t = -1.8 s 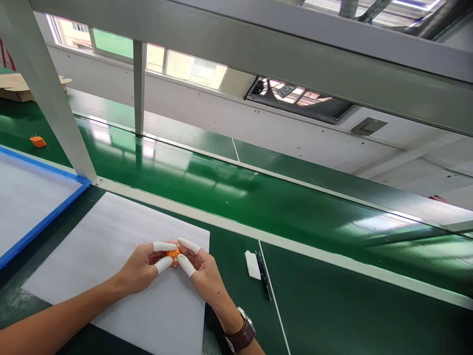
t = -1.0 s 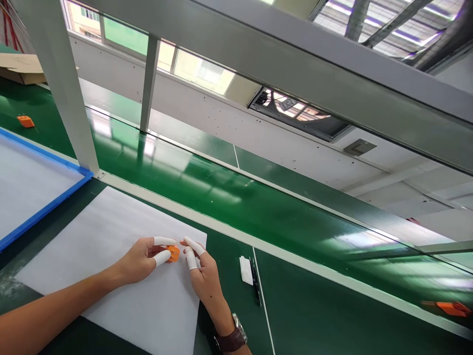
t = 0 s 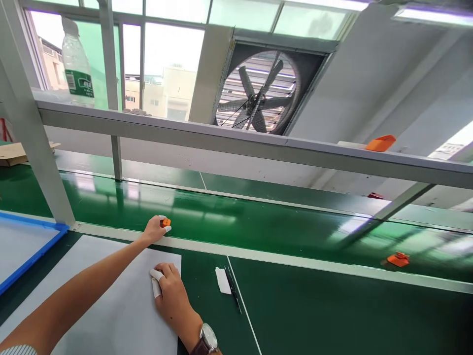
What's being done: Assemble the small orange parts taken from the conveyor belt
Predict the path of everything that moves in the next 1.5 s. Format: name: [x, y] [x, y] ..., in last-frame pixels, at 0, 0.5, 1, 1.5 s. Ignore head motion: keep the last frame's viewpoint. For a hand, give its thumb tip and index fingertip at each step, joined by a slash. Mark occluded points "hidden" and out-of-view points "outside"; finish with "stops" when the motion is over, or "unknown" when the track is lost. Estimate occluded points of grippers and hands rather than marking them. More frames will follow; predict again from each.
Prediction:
left hand: [170, 225]/[168, 221] [164, 237]/[164, 227] [132, 286]/[142, 277] [134, 297]/[141, 286]

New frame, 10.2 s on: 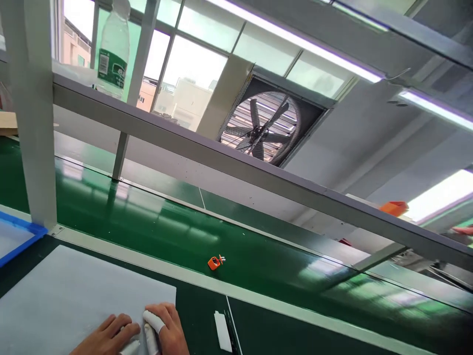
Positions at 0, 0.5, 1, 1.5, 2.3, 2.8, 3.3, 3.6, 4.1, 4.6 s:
small orange plastic housing: [214, 262] [214, 262] [214, 262] [214, 262] [206, 263] outside outside [113, 339] [117, 317] [124, 318]
right hand: [150, 328]/[142, 316] [153, 330]/[142, 314] [159, 333]/[142, 314] [151, 322]/[143, 315] [143, 328]/[141, 330] [151, 314]/[151, 290] [135, 335]/[135, 321] [131, 343]/[129, 323] [137, 335]/[133, 315] [132, 335]/[133, 309]

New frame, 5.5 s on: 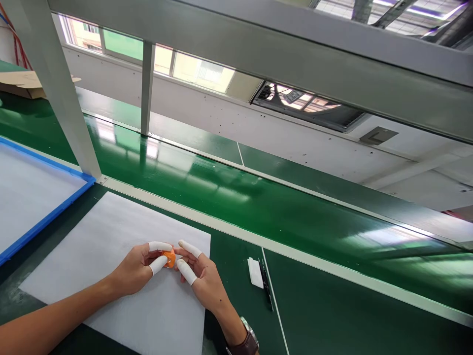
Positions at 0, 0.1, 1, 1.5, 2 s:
small orange plastic housing: [169, 258] [170, 260] [166, 252] [180, 214] [184, 187]
left hand: [167, 259]/[175, 249] [168, 262]/[177, 251] [169, 261]/[171, 241] [183, 219]/[181, 208] [188, 188]/[184, 181]
right hand: [179, 261]/[177, 241] [175, 264]/[174, 243] [185, 253]/[178, 244] [187, 252]/[179, 248] [189, 257]/[180, 253]

